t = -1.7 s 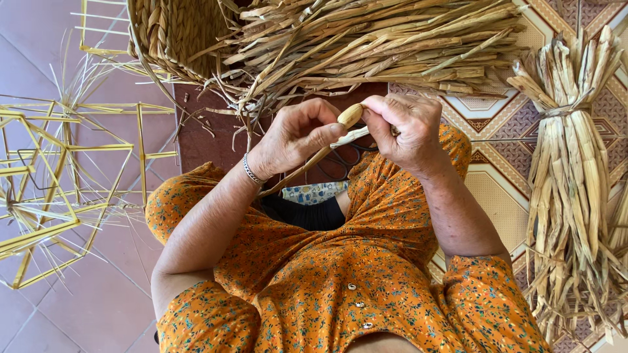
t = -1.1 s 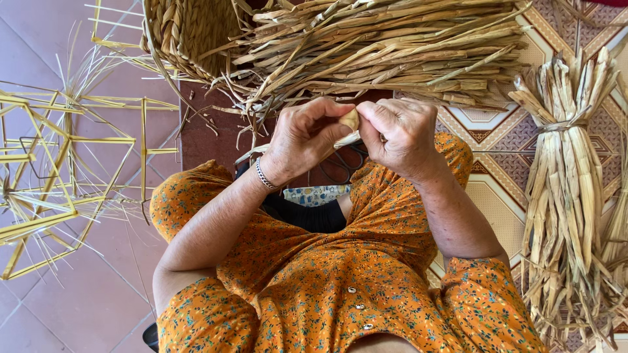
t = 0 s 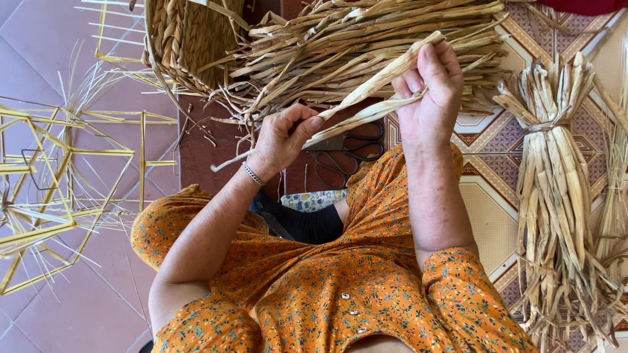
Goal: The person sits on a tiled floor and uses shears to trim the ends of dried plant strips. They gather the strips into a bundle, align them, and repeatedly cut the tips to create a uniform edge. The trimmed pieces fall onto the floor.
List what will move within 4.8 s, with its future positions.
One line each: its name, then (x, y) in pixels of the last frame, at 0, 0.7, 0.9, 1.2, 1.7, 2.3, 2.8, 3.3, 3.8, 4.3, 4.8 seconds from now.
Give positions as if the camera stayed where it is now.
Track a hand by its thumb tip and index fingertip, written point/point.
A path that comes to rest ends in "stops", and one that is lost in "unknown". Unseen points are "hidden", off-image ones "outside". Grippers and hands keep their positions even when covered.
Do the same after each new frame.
large black-handled shears: (343, 142) (343, 142) (343, 142) (343, 142) (342, 148) (341, 143) (324, 77) (330, 65) (317, 72) (313, 75) (294, 117)
small bunch of dried plant strips: (339, 113) (329, 126) (313, 126) (271, 106) (268, 106) (270, 117) (291, 120) (303, 131) (297, 125) (288, 113) (277, 112)
left hand: (320, 122)/(317, 120) (322, 133)/(309, 80) (342, 122)/(336, 93) (299, 80)/(301, 77) (271, 64)/(278, 58) (269, 75)/(271, 71) (314, 105)/(312, 103) (311, 98)/(315, 100) (310, 101)/(320, 103) (295, 85)/(294, 82) (278, 73)/(285, 69)
right hand: (434, 49)/(428, 55) (371, 60)/(357, 58) (345, 68)/(319, 60) (352, 107)/(351, 107) (364, 164)/(359, 142) (373, 162)/(362, 131) (330, 103)/(350, 61) (342, 94)/(349, 55) (324, 101)/(348, 64) (328, 105)/(338, 73) (317, 140)/(325, 100)

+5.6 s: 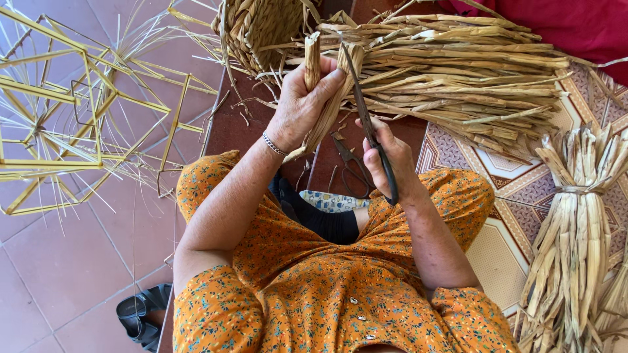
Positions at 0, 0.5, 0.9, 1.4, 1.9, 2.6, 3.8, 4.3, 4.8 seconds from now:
large black-handled shears: (367, 122) (366, 122) (369, 115) (411, 100) (421, 89) (436, 81) (371, 117) (366, 117) (447, 128)
small bunch of dried plant strips: (324, 108) (325, 108) (329, 119) (339, 114) (342, 112) (340, 128) (317, 118) (319, 116) (328, 91)
left hand: (338, 74)/(343, 72) (341, 77)/(346, 77) (349, 93)/(352, 92) (353, 104)/(349, 93) (366, 128)/(365, 95) (360, 106)/(363, 109) (347, 79)/(347, 81) (344, 84)/(342, 89) (347, 86)/(335, 70)
right hand: (367, 151)/(360, 120) (361, 148)/(360, 132) (362, 144)/(359, 122) (363, 123)/(393, 97) (381, 106)/(406, 80) (383, 100)/(410, 77) (363, 145)/(362, 115) (358, 141)/(359, 127) (432, 132)/(423, 130)

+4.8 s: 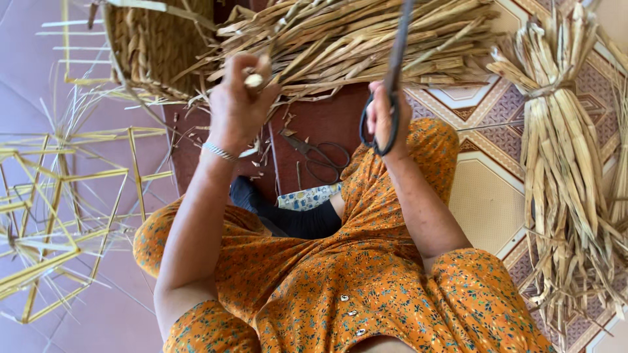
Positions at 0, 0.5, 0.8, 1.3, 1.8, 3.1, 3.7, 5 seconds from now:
large black-handled shears: (391, 80) (439, 86) (434, 79) (429, 49) (363, 82) (348, 102) (344, 104) (437, 92)
small bunch of dried plant strips: (257, 93) (314, 81) (333, 67) (315, 113) (305, 116) (296, 115) (295, 116) (316, 98)
left hand: (273, 81)/(254, 70) (373, 51)/(371, 38) (358, 56)/(351, 50) (319, 121)/(317, 108) (323, 87)/(327, 85) (326, 93)/(324, 94) (323, 93)/(326, 85) (372, 54)/(374, 42)
right hand: (378, 91)/(371, 91) (424, 82)/(414, 98) (406, 80)/(414, 72) (384, 67)/(403, 43) (324, 115)/(330, 92) (349, 132)/(343, 107) (349, 140)/(337, 110) (446, 96)/(414, 88)

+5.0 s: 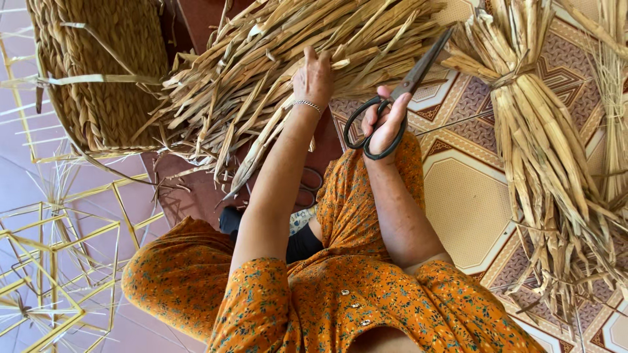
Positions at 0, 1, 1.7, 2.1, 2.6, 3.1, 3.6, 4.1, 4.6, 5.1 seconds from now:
large black-handled shears: (401, 92) (340, 87) (318, 106) (296, 130) (294, 134) (377, 92) (393, 86) (367, 73) (313, 117) (299, 127)
small bunch of dried plant strips: (285, 118) (270, 161) (253, 155) (244, 156) (248, 155) (226, 150) (263, 114) (282, 151) (269, 141) (253, 145)
left hand: (331, 63)/(330, 51) (285, 150)/(286, 138) (269, 130)/(266, 118) (256, 125)/(252, 117) (258, 122)/(259, 117) (238, 110)/(235, 106) (305, 73)/(294, 68) (300, 143)/(300, 145) (278, 111)/(277, 106) (264, 111)/(265, 105)
right hand: (410, 95)/(379, 90) (304, 136)/(313, 96) (294, 146)/(299, 114) (304, 174)/(296, 132) (300, 164)/(295, 144) (384, 98)/(355, 96) (383, 89)/(371, 89) (337, 92)/(344, 72) (294, 153)/(297, 128) (304, 165)/(297, 134)

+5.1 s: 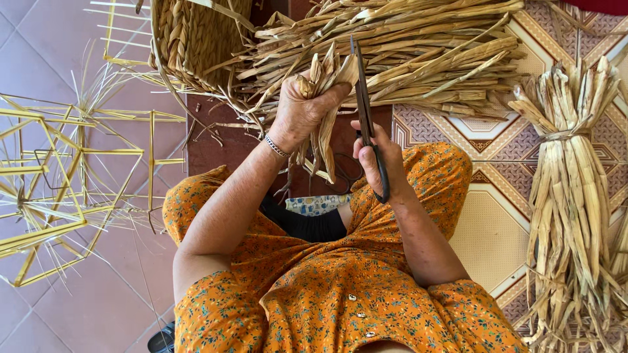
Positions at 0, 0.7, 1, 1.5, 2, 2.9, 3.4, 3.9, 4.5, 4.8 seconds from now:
large black-handled shears: (364, 116) (362, 119) (412, 106) (449, 113) (415, 92) (367, 123) (366, 121) (369, 118) (441, 115) (434, 110)
small bunch of dried plant strips: (319, 116) (319, 118) (296, 110) (320, 104) (323, 128) (328, 113) (326, 116) (324, 120) (338, 102) (345, 93)
left hand: (343, 88)/(345, 84) (340, 93)/(342, 93) (314, 74)/(319, 81) (373, 79)/(361, 75) (343, 120)/(340, 121) (346, 84)/(347, 88) (348, 89)/(346, 89) (342, 92)/(345, 96) (381, 69)/(376, 63) (387, 74)/(387, 53)
right hand: (360, 150)/(356, 122) (360, 142)/(355, 132) (416, 119)/(391, 113) (455, 117)/(428, 111) (394, 96)/(399, 85) (360, 146)/(354, 124) (362, 149)/(359, 125) (367, 139)/(358, 132) (450, 121)/(417, 115) (429, 114)/(409, 111)

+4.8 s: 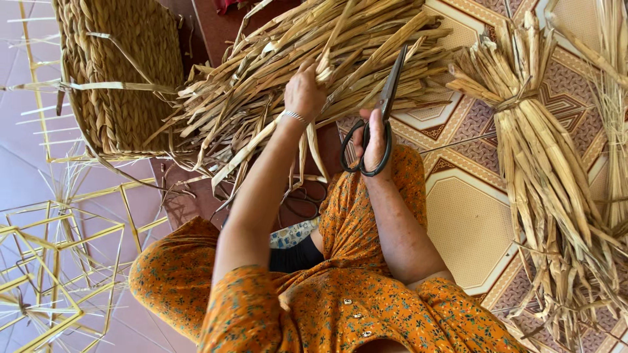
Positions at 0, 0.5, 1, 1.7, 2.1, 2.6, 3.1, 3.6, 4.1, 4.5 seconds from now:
large black-handled shears: (384, 106) (362, 97) (311, 145) (307, 147) (333, 127) (326, 133) (326, 131) (325, 139) (311, 154) (308, 153)
small bunch of dried plant strips: (294, 113) (294, 192) (264, 153) (266, 159) (233, 167) (102, 276) (168, 210) (225, 153) (256, 163) (266, 167)
left hand: (329, 82)/(322, 62) (317, 190)/(321, 171) (276, 125)/(280, 118) (283, 134)/(282, 134) (238, 135)/(241, 132) (23, 290)/(17, 294) unknown
right hand: (379, 112)/(361, 112) (336, 120)/(341, 102) (300, 176)/(298, 154) (312, 176)/(305, 158) (335, 140)/(322, 147) (318, 129)/(322, 146) (319, 128)/(322, 145) (320, 141)/(324, 157) (318, 170)/(312, 159) (312, 172)/(308, 166)

